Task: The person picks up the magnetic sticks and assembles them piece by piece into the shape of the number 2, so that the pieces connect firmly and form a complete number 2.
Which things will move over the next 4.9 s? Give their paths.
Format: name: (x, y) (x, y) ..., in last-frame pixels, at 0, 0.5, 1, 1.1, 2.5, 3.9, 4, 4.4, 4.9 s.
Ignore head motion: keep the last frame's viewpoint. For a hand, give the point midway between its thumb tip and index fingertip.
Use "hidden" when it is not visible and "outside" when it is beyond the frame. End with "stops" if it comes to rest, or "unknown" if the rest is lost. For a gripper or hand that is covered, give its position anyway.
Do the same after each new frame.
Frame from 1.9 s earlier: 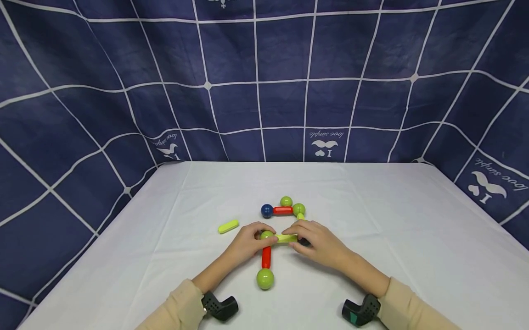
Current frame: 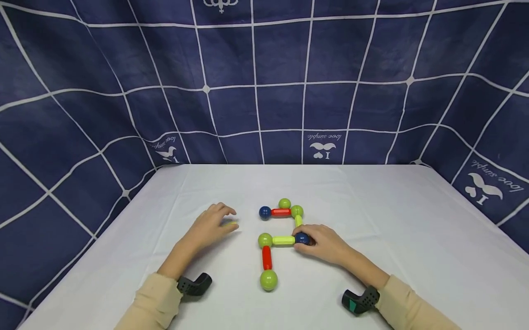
lime green magnetic stick: (227, 227) (228, 226) (262, 238) (268, 242) (287, 278) (292, 276) stops
left hand: (233, 223) (223, 231) (258, 243) (267, 249) (285, 288) (291, 287) stops
right hand: (291, 245) (291, 244) (291, 244) (291, 244) (291, 243) (289, 200) (288, 197) (281, 194) (273, 201)

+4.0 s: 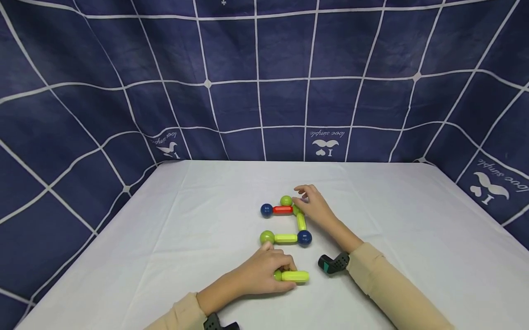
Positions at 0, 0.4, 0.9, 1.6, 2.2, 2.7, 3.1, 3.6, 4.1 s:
green magnetic ball: (286, 201) (284, 201) (284, 198) (293, 204) (313, 254) (316, 271) (317, 277) stops
left hand: (293, 287) (294, 286) (294, 286) (293, 287) (294, 287) (293, 286) (293, 288) (293, 286) (277, 245)
right hand: (291, 196) (283, 192) (276, 199) (286, 203) (307, 255) (308, 278) (308, 284) (308, 281) (311, 246)

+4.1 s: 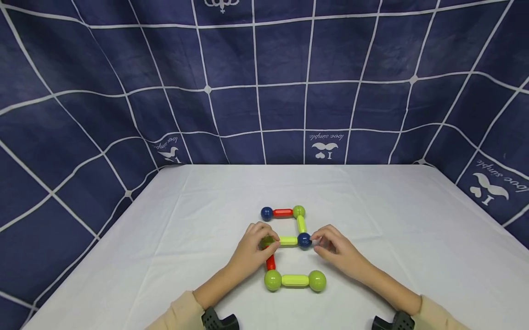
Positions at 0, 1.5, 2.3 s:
lime green magnetic stick: (295, 280) (293, 265) (291, 268)
green magnetic ball: (317, 280) (314, 267) (313, 269)
magnetic stick-and-ball assembly: (287, 241) (287, 229) (286, 232)
left hand: (277, 247) (272, 229) (271, 231)
right hand: (311, 248) (300, 230) (299, 232)

